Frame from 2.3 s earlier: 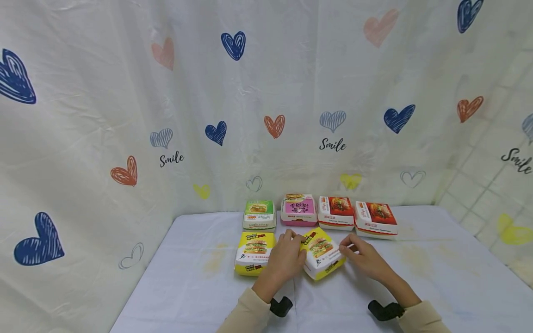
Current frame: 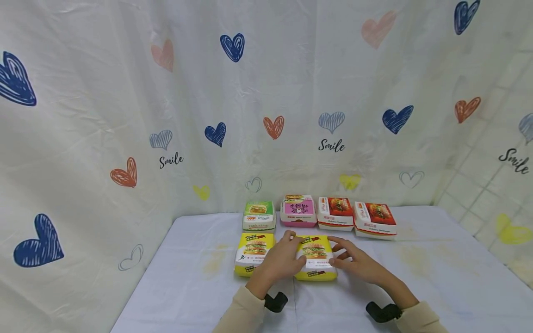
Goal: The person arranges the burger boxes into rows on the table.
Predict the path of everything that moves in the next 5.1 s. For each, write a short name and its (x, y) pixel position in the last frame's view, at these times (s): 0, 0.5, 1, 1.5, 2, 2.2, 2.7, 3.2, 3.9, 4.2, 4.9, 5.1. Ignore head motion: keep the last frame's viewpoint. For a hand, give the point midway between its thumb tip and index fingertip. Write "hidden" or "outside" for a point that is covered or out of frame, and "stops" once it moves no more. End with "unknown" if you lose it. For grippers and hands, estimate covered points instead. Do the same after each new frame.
red and white burger box: (376, 220) (376, 220) (376, 220) (376, 220) (376, 220) (376, 220) (376, 220) (376, 220) (376, 220) (377, 222) (380, 231) (380, 235)
left hand: (314, 250) (310, 248) (307, 248) (306, 247) (319, 241) (328, 240) (367, 227) (371, 229) (378, 232) (380, 232) (385, 243) (384, 246)
right hand: (335, 249) (333, 250) (330, 250) (329, 250) (345, 240) (354, 236) (382, 205) (391, 202) (387, 207) (388, 208) (389, 216) (389, 220)

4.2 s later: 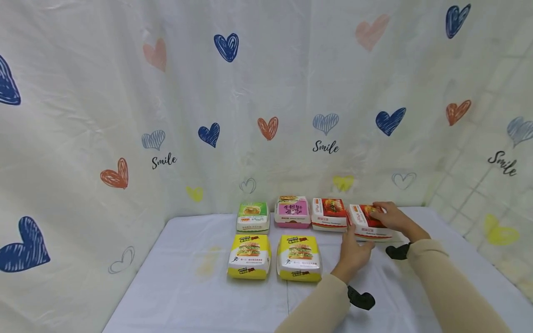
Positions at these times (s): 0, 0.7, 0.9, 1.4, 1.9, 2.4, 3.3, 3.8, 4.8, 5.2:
red and white burger box: (370, 223) (373, 231) (373, 236) (373, 243) (369, 249) (367, 256) (365, 255) stops
left hand: (373, 233) (378, 244) (377, 247) (376, 252) (373, 257) (366, 255) (362, 254) stops
right hand: (381, 209) (382, 217) (382, 221) (381, 227) (377, 234) (373, 238) (392, 253) (392, 247) (383, 245) (382, 245)

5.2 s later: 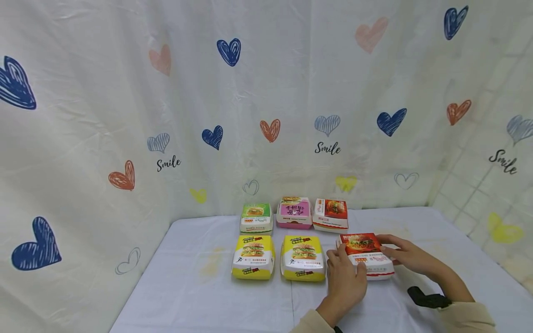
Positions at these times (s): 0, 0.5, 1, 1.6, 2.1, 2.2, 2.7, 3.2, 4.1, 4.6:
left hand: (364, 254) (363, 255) (362, 255) (367, 253) (330, 218) (315, 209) (293, 200) (297, 206) (301, 213) (304, 218)
right hand: (385, 244) (384, 244) (384, 244) (387, 242) (384, 229) (377, 225) (332, 204) (315, 206) (316, 215) (320, 216)

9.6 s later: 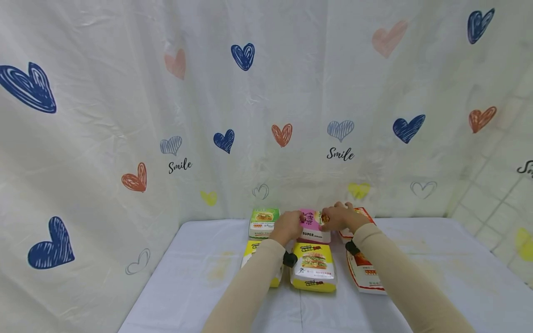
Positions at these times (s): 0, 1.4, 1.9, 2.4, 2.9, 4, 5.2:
left hand: (310, 225) (315, 227) (314, 227) (313, 227) (312, 226) (311, 225) (343, 217)
right hand: (329, 223) (331, 227) (330, 227) (329, 226) (329, 228) (329, 229) (363, 214)

